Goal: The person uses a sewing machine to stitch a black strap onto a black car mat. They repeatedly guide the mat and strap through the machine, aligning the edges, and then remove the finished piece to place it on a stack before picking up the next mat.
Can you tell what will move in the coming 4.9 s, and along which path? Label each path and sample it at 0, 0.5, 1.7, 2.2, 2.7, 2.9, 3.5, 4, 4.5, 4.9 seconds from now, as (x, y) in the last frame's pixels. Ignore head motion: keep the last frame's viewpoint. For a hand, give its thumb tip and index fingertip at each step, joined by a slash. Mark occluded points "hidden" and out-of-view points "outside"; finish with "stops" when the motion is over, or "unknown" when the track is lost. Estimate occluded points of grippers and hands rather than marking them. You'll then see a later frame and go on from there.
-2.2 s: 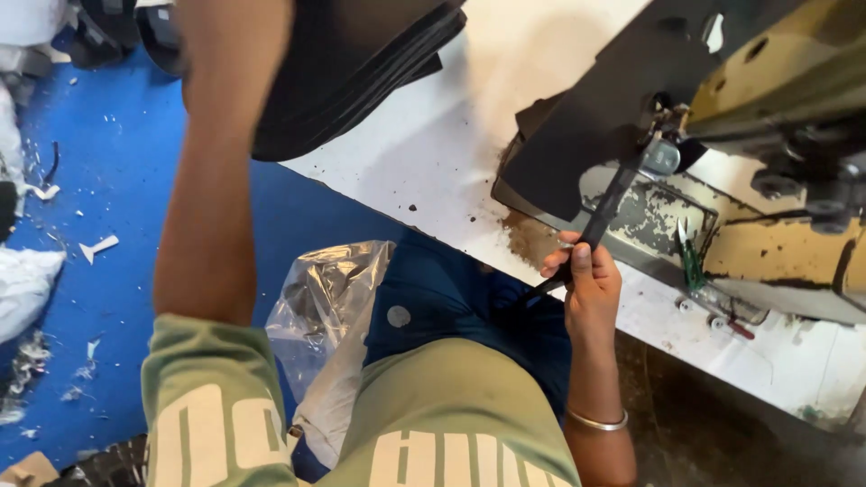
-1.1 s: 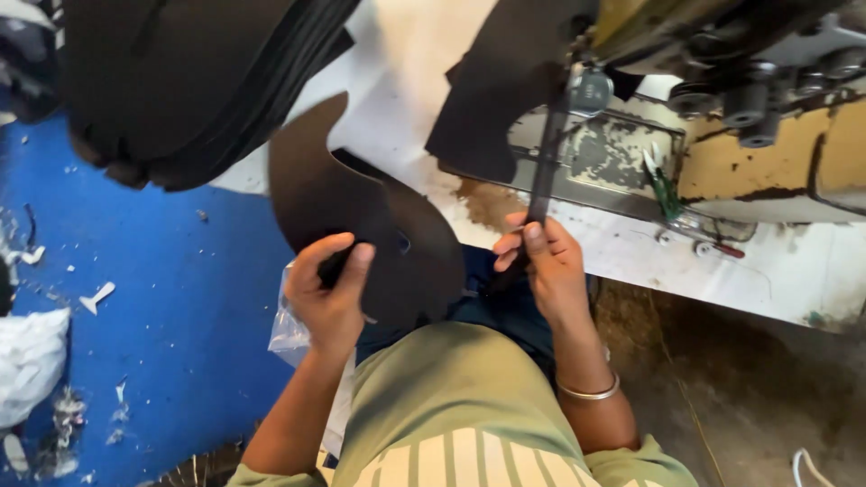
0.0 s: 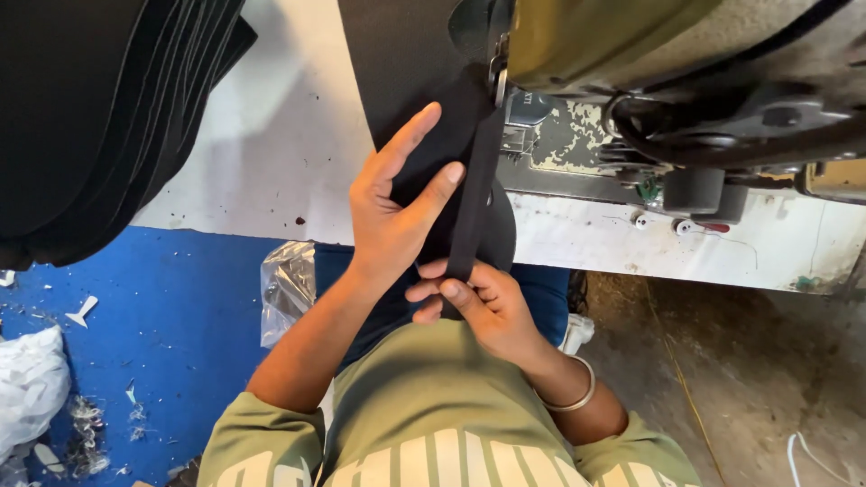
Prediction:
black strap: (474, 200) (467, 197) (473, 230) (478, 222) (496, 221) (503, 218) hidden hidden (465, 220) (480, 227)
black cut-out mat piece: (440, 129) (434, 115) (480, 141) (494, 133) (491, 111) (486, 107) (469, 104) (489, 104) (474, 94) (469, 96)
left hand: (453, 172)/(431, 114) (450, 142)/(406, 84) (481, 180)/(487, 162) (480, 171)/(494, 157) (494, 175)/(507, 149) (494, 176)/(508, 149) (476, 169)/(491, 151) (478, 172)/(503, 145) (477, 170)/(488, 148) (492, 172)/(505, 148)
right hand: (448, 284)/(427, 273) (446, 280)/(423, 271) (523, 211)/(537, 170) (530, 190)/(538, 160) (514, 191)/(526, 160) (502, 199)/(515, 167) (414, 165)/(438, 131) (391, 182)/(402, 142) (549, 168)/(562, 153) (514, 181)/(538, 156)

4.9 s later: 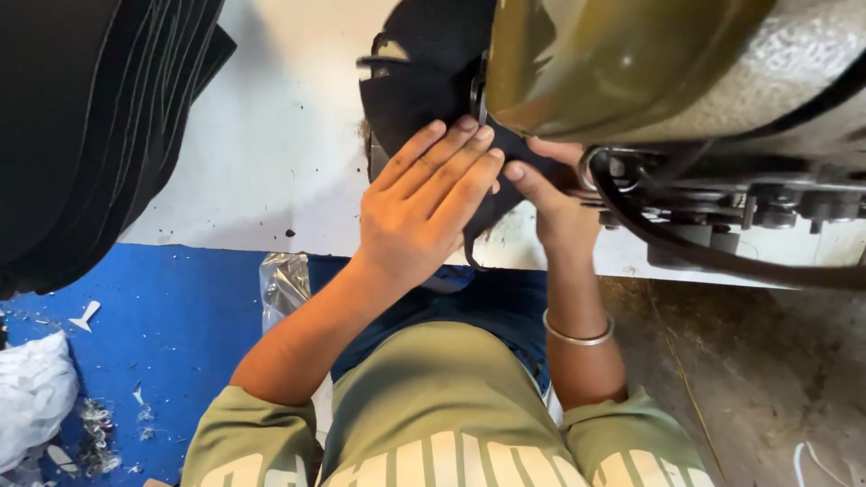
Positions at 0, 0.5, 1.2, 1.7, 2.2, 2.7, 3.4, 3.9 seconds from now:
black strap: (472, 237) (479, 231) (469, 233) (467, 231) (465, 235) (453, 199) (483, 165) (477, 165)
black cut-out mat piece: (447, 101) (439, 89) (421, 84) (411, 70) (440, 44) stops
black cut-out mat piece: (47, 115) (47, 115) (47, 115) (47, 115) (47, 115) (47, 115) (100, 110) hidden
left hand: (483, 175)/(495, 149) (480, 175)/(494, 153) (473, 172)/(491, 159) (472, 171)/(487, 154) (485, 187)/(490, 170) (408, 320)/(418, 308) outside unknown
right hand: (511, 174)/(536, 146) (490, 200)/(493, 169) (481, 181)/(500, 162) (487, 160)/(502, 161) (602, 90)/(576, 81) (466, 190)/(450, 178) (465, 227)/(449, 219) (464, 231)/(448, 225)

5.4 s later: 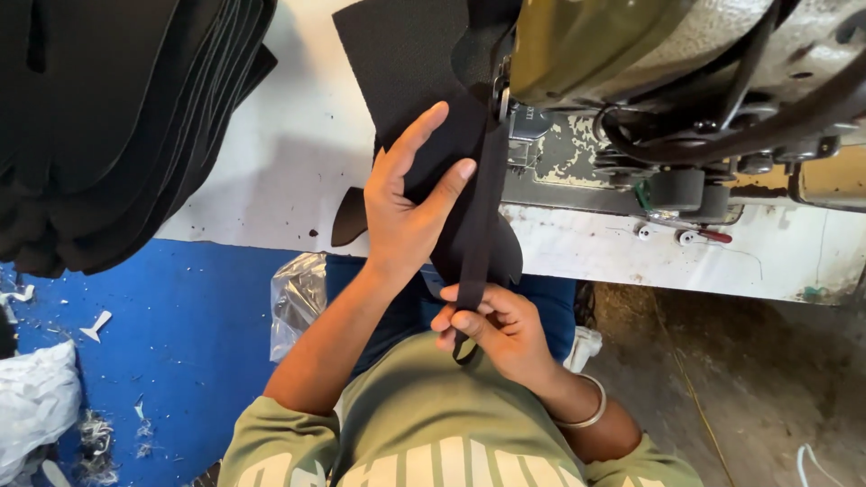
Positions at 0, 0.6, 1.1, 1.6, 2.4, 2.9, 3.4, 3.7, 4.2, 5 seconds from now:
black strap: (484, 210) (480, 211) (469, 233) (464, 238) (477, 232) (488, 222) (483, 228) (472, 233) (485, 233) (495, 237)
black cut-out mat piece: (440, 142) (446, 125) (444, 118) (503, 162) (489, 146) (481, 124) (467, 117) (463, 112) (471, 121) (459, 102)
left hand: (469, 168)/(441, 112) (467, 133)/(432, 82) (488, 177)/(497, 156) (492, 184)/(499, 162) (497, 181)/(503, 160) (500, 175)/(505, 155) (496, 179)/(505, 155) (455, 173)/(460, 143) (502, 193)/(504, 169) (502, 185)/(510, 159)
right hand: (463, 317)/(448, 294) (456, 304)/(442, 289) (536, 184)/(501, 189) (529, 237)/(540, 207) (531, 204)/(531, 178) (497, 210)/(500, 182) (433, 196)/(465, 168) (409, 196)/(425, 166) (541, 176)/(564, 149) (503, 203)/(510, 176)

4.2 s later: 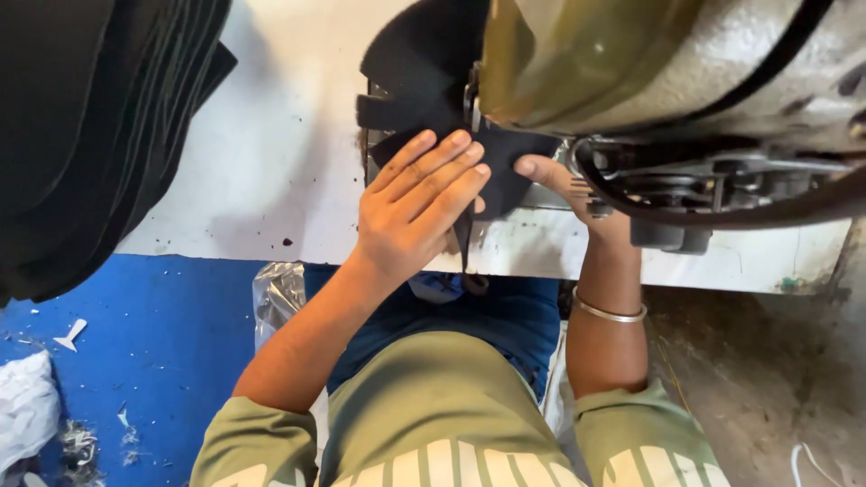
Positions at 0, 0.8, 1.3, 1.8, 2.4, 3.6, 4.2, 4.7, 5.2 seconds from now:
black strap: (464, 233) (477, 231) (450, 230) (448, 229) (454, 225) (532, 265) (477, 234) (488, 230) (485, 189)
black cut-out mat piece: (440, 108) (424, 89) (408, 91) (408, 96) (401, 80) (411, 150) stops
black cut-out mat piece: (43, 101) (43, 101) (43, 101) (43, 101) (43, 101) (43, 101) (43, 101) (43, 101) (91, 119)
left hand: (480, 187)/(479, 162) (479, 181)/(484, 152) (463, 182)/(474, 152) (461, 178)/(476, 154) (472, 176)/(477, 155) (408, 307)/(410, 290) (424, 329)/(422, 314) (330, 290)/(331, 273) outside
right hand: (523, 160)/(545, 128) (485, 189)/(490, 160) (465, 196)/(476, 153) (468, 194)/(480, 155) (472, 160)/(498, 168) outside/(464, 464) (477, 367)/(457, 331) (489, 197)/(482, 172) (481, 230)/(466, 224)

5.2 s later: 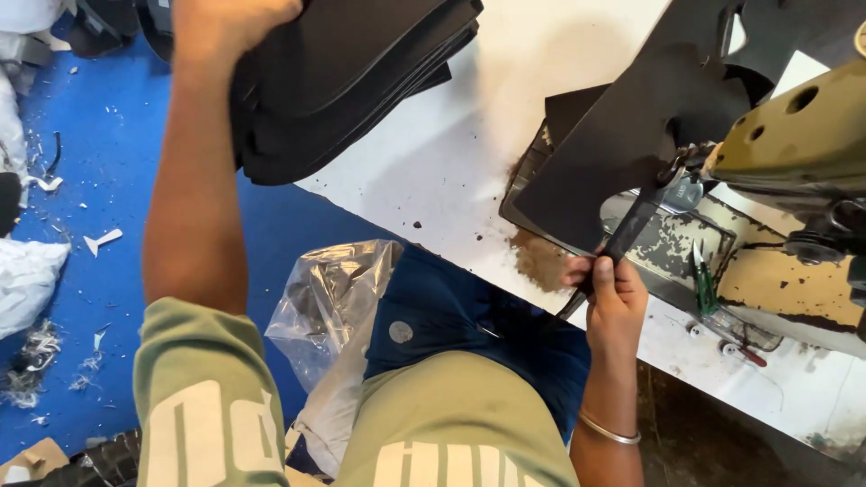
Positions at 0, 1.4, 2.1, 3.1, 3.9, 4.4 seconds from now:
black strap: (626, 230) (615, 264) (591, 251) (617, 269) (620, 265) (627, 262)
black cut-out mat piece: (345, 47) (594, 184) (601, 175) (624, 229) (617, 203) (619, 189)
left hand: (293, 5)/outside (606, 240)/(623, 198) (627, 201)/(633, 154) (639, 239)/(654, 221) (646, 230)/(662, 218) (663, 234)/(673, 214)
right hand: (608, 259)/(592, 251) (585, 339)/(564, 317) (552, 314)/(532, 297) (632, 291)/(659, 264) (628, 260)/(640, 238) (572, 254)/(605, 225)

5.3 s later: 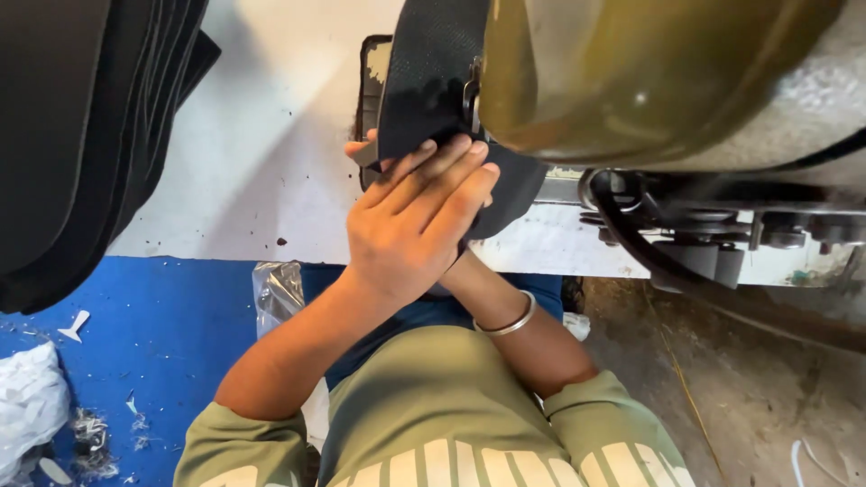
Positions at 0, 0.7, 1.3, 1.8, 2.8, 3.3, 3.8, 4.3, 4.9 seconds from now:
black strap: (464, 243) (454, 251) (463, 246) (470, 243) (465, 229) (460, 235) (454, 205) (477, 175) (468, 155)
black cut-out mat piece: (453, 115) (437, 121) (424, 109) (427, 112) (410, 95) (423, 75) (360, 117) stops
black cut-out mat piece: (41, 129) (41, 129) (41, 129) (41, 129) (41, 129) (41, 129) (41, 129) (41, 129) (0, 70)
left hand: (472, 188)/(487, 162) (466, 198)/(473, 180) (480, 189)/(485, 165) (478, 196)/(493, 172) (477, 178)/(483, 161) (481, 181)/(484, 167) (435, 317)/(444, 305) (227, 250)/(212, 233) (69, 91)/outside
right hand: (399, 160)/(438, 138) (516, 158)/(537, 128) (487, 194)/(499, 168) (481, 218)/(486, 190) (480, 171)/(506, 176) (533, 143)/(532, 126) (559, 124)/(552, 130) (472, 225)/(454, 226) (467, 236)/(443, 231)

